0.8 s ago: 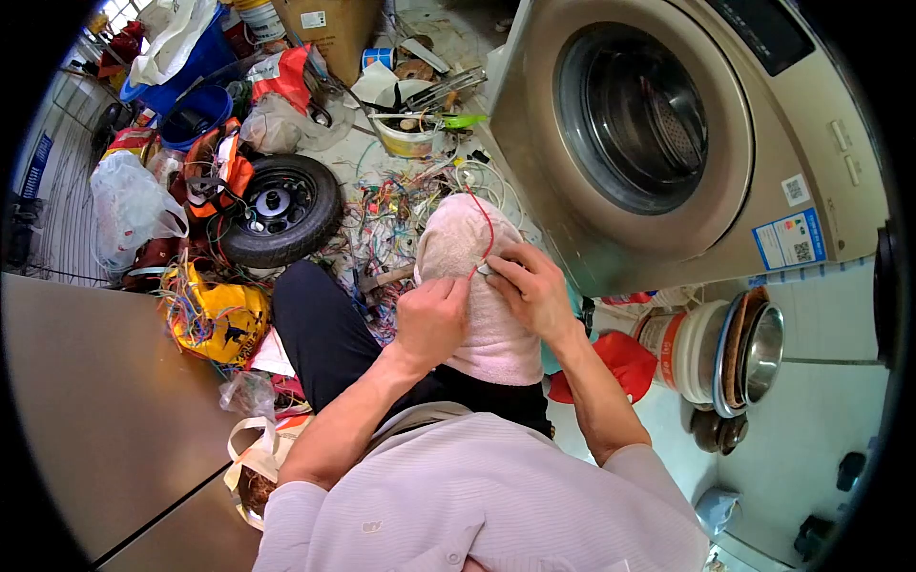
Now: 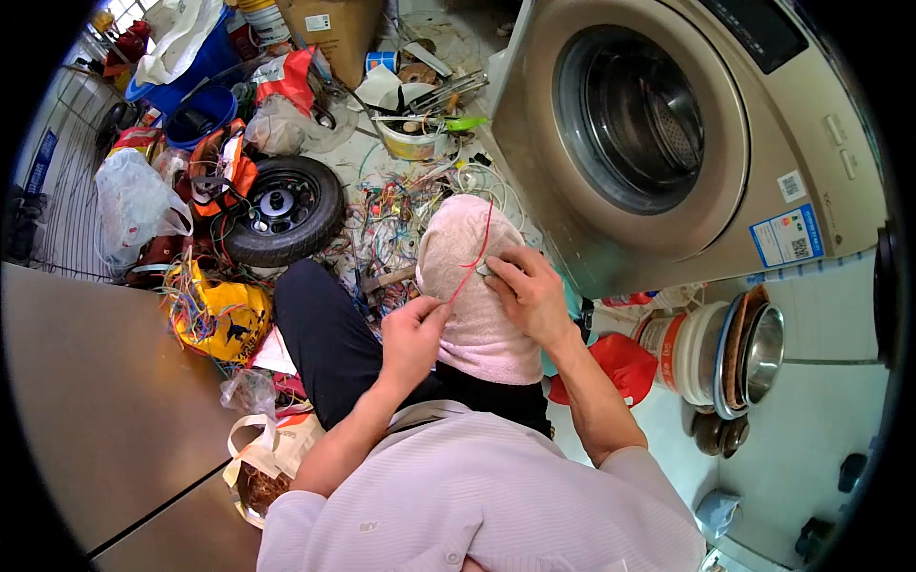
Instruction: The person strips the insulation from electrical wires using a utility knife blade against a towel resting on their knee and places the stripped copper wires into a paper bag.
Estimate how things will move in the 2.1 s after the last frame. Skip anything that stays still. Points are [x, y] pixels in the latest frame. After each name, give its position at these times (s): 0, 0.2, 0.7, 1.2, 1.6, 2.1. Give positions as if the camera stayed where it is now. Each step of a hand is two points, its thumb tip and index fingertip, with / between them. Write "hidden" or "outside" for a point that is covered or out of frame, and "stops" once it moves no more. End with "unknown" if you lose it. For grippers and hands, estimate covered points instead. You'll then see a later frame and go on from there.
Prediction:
left hand: [447, 306]/[448, 309] [436, 327]/[444, 316] [440, 309]/[441, 307] [434, 326]/[439, 321] [431, 323]/[432, 329] [447, 329]/[435, 307]

